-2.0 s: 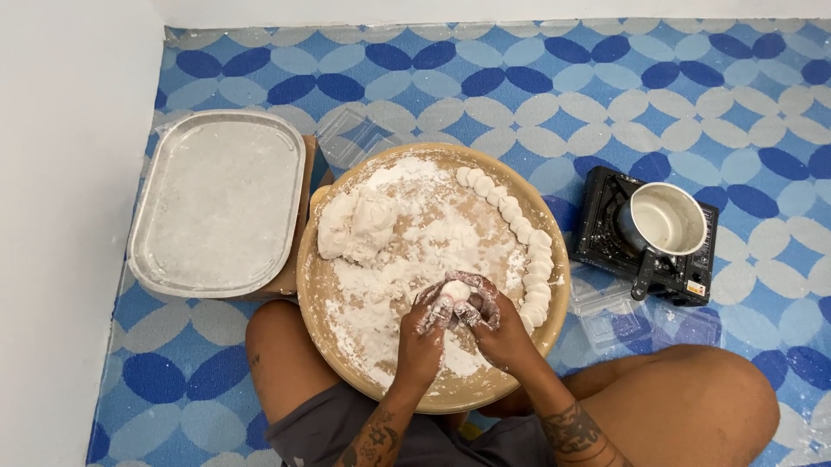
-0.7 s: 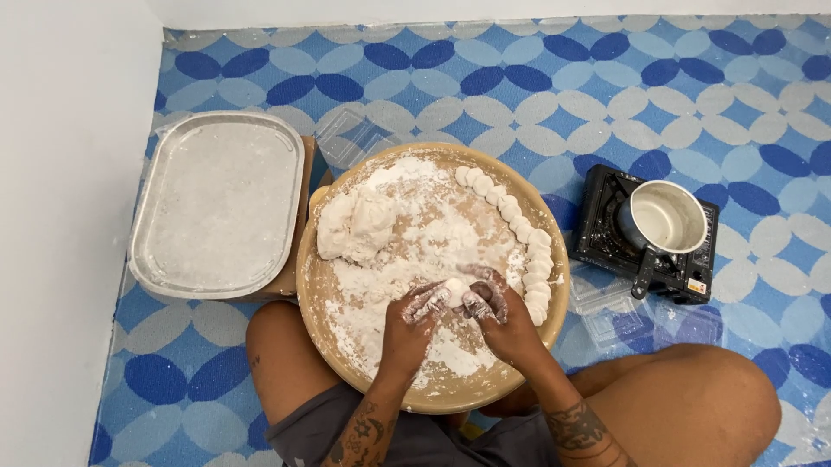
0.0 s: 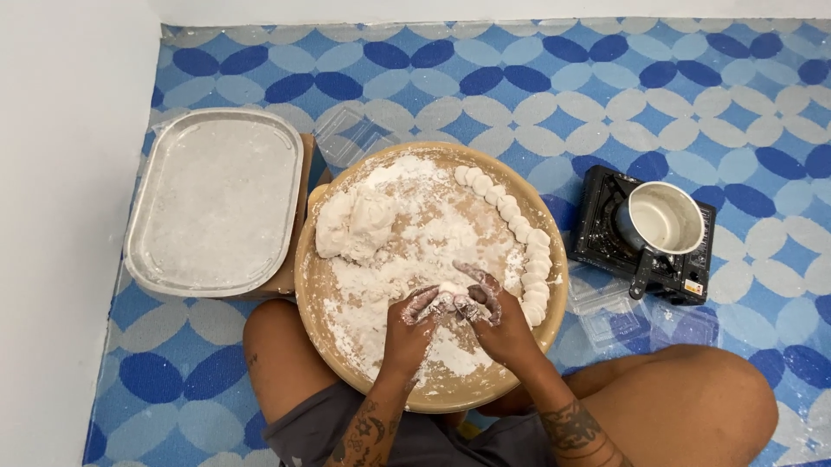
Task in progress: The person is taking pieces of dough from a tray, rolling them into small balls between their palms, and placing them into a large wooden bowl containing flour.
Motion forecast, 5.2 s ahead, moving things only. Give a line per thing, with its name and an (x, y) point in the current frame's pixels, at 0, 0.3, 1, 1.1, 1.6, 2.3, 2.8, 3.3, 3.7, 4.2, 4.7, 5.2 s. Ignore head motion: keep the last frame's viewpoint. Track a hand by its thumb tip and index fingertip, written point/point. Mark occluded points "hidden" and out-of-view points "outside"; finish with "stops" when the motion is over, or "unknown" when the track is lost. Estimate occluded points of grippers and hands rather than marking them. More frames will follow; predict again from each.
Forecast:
small white dough piece: (452, 291) (449, 290) (451, 292) (451, 294) (441, 298) (452, 304) (456, 303) (464, 292) (460, 288) (462, 300) (490, 294) (525, 314)
left hand: (438, 314)/(441, 297) (436, 316)/(439, 298) (429, 313)/(436, 295) (431, 317)/(437, 300) (439, 304)/(441, 304) (448, 307)/(451, 300) (438, 319)/(444, 305) (444, 314)/(450, 292) (457, 309)/(449, 288) (447, 312)/(444, 298) (472, 304)/(476, 290) (511, 324)/(513, 314)
right hand: (466, 302)/(461, 273) (462, 304)/(456, 284) (471, 303)/(468, 279) (467, 302)/(466, 282) (459, 318)/(442, 287) (471, 314)/(456, 299) (467, 315)/(458, 287) (487, 286)/(466, 289) (477, 291)/(470, 275) (475, 300)/(464, 290) (502, 305)/(500, 289) (526, 323)/(529, 307)

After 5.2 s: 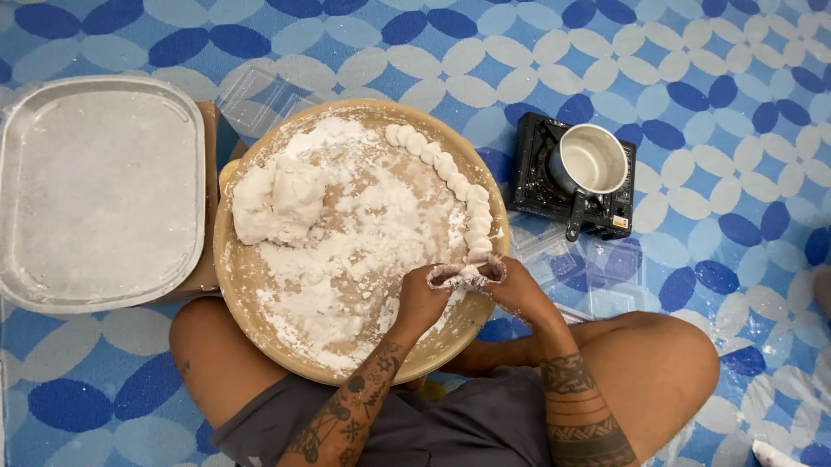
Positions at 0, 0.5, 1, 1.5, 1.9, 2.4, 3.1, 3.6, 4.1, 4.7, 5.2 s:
small white dough piece: hidden hidden hidden hidden hidden hidden (277, 243) (282, 261) (368, 268) (379, 275) (379, 256)
left hand: (456, 286)/(457, 275) (450, 292)/(452, 274) (444, 292)/(446, 272) (298, 258)/(263, 237) (309, 252)/(271, 233) (298, 247)/(272, 235) (297, 247)/(269, 234) (299, 263)/(284, 250) (367, 293)/(364, 261) (378, 300)/(372, 282) (377, 291)/(360, 255)
right hand: (470, 283)/(472, 265) (479, 291)/(481, 279) (481, 278)/(482, 266) (367, 288)/(364, 280) (360, 290)/(358, 282) (349, 292)/(343, 265) (345, 293)/(336, 284) (373, 267)/(371, 247) (381, 279)/(377, 261) (395, 288)/(383, 277) (395, 260)/(394, 248)

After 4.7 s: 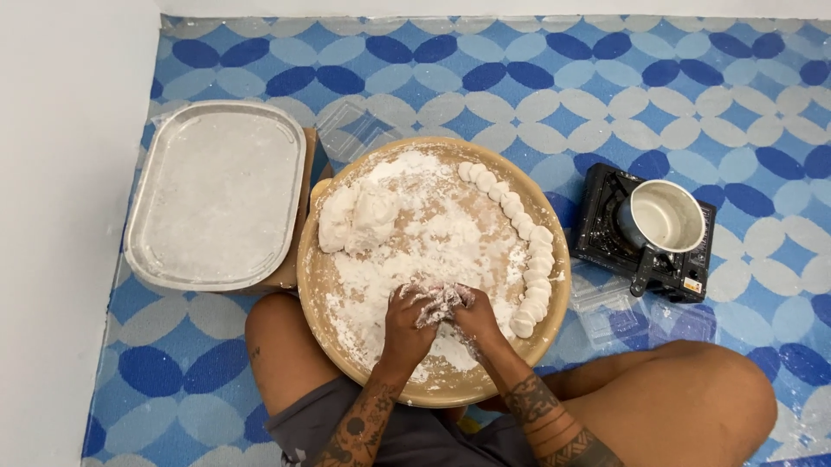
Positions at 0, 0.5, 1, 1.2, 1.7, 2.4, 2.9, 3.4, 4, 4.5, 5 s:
small white dough piece: (441, 298) (445, 279) (453, 283) (451, 282) (460, 270) (458, 271) (449, 274) (454, 285) (465, 285) (457, 284) (453, 272)
left hand: (437, 321)/(435, 303) (440, 311)/(430, 274) (432, 310)/(434, 284) (423, 301)/(424, 281) (350, 234)/(353, 225) (458, 292)/(453, 288) (445, 290)/(433, 271) (451, 298)/(448, 291) (458, 298)/(457, 281) (428, 296)/(425, 279) (349, 231)/(353, 219)
right hand: (454, 314)/(444, 301) (459, 286)/(458, 275) (451, 290)/(451, 284) (450, 293)/(450, 287) (460, 285)/(464, 265) (470, 276)/(470, 265) (465, 297)/(462, 260) (461, 286)/(459, 270) (474, 285)/(471, 274) (465, 294)/(460, 282) (462, 278)/(459, 257)

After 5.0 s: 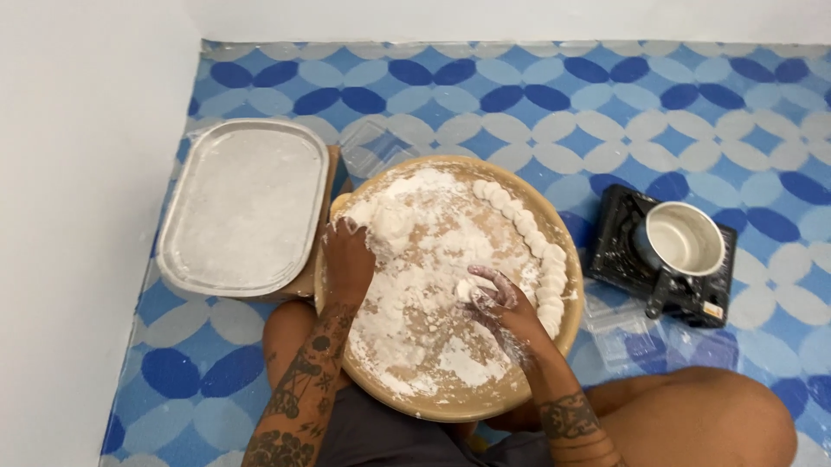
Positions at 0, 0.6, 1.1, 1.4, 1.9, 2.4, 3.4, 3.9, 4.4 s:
left hand: (363, 245)/(366, 234) (457, 316)/(454, 290) (457, 306)/(461, 293) (459, 312)/(452, 302) (465, 324)/(460, 282) (461, 319)/(465, 290) (466, 323)/(459, 302) (462, 313)/(447, 287) (465, 331)/(447, 296)
right hand: (474, 295)/(472, 274) (474, 297)/(471, 276) (470, 310)/(472, 289) (470, 305)/(464, 302) (496, 313)/(499, 291) (482, 311)/(476, 303) (469, 306)/(460, 308) (469, 306)/(466, 289) (465, 304)/(460, 292)

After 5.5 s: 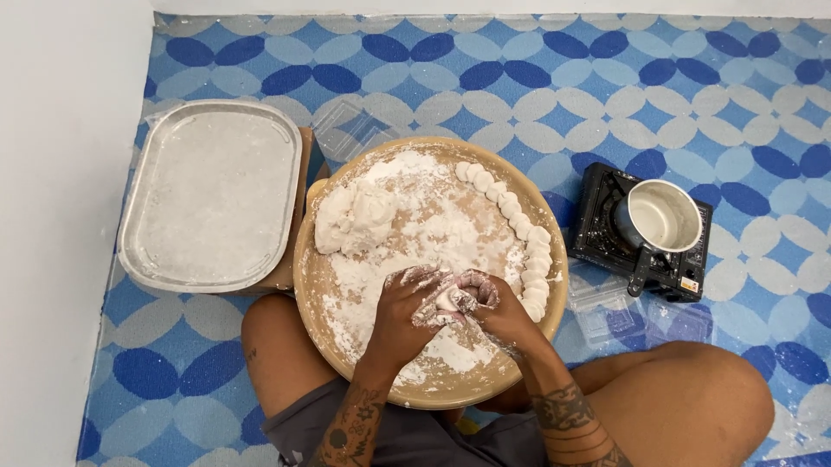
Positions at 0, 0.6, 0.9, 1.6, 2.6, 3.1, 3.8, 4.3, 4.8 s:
small white dough piece: (448, 300) (450, 284) (449, 288) (455, 267) (452, 274) (454, 275) (453, 281) (444, 278) (444, 275)
left hand: (455, 317)/(443, 291) (453, 310)/(437, 278) (450, 307)/(443, 276) (451, 305)/(444, 261) (459, 292)/(439, 269) (462, 297)/(441, 274) (452, 303)/(441, 277) (432, 296)/(442, 274) (436, 300)/(432, 260)
right hand: (464, 296)/(458, 289) (463, 295)/(462, 272) (470, 289)/(460, 274) (464, 289)/(467, 252) (469, 271)/(465, 246) (472, 268)/(472, 254) (457, 283)/(460, 254) (468, 278)/(448, 268) (456, 304)/(451, 257)

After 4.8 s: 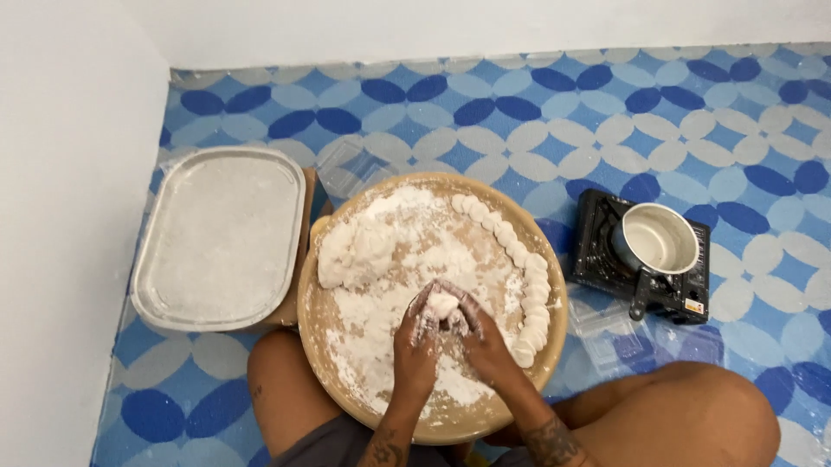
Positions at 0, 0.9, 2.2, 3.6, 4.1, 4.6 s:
left hand: (436, 330)/(431, 290) (424, 325)/(418, 310) (429, 318)/(432, 306) (426, 329)/(432, 319) (426, 325)/(416, 318) (428, 331)/(440, 331)
right hand: (456, 333)/(450, 287) (469, 340)/(445, 280) (464, 317)/(454, 304) (460, 318)/(455, 289) (454, 317)/(444, 289) (445, 321)/(436, 301)

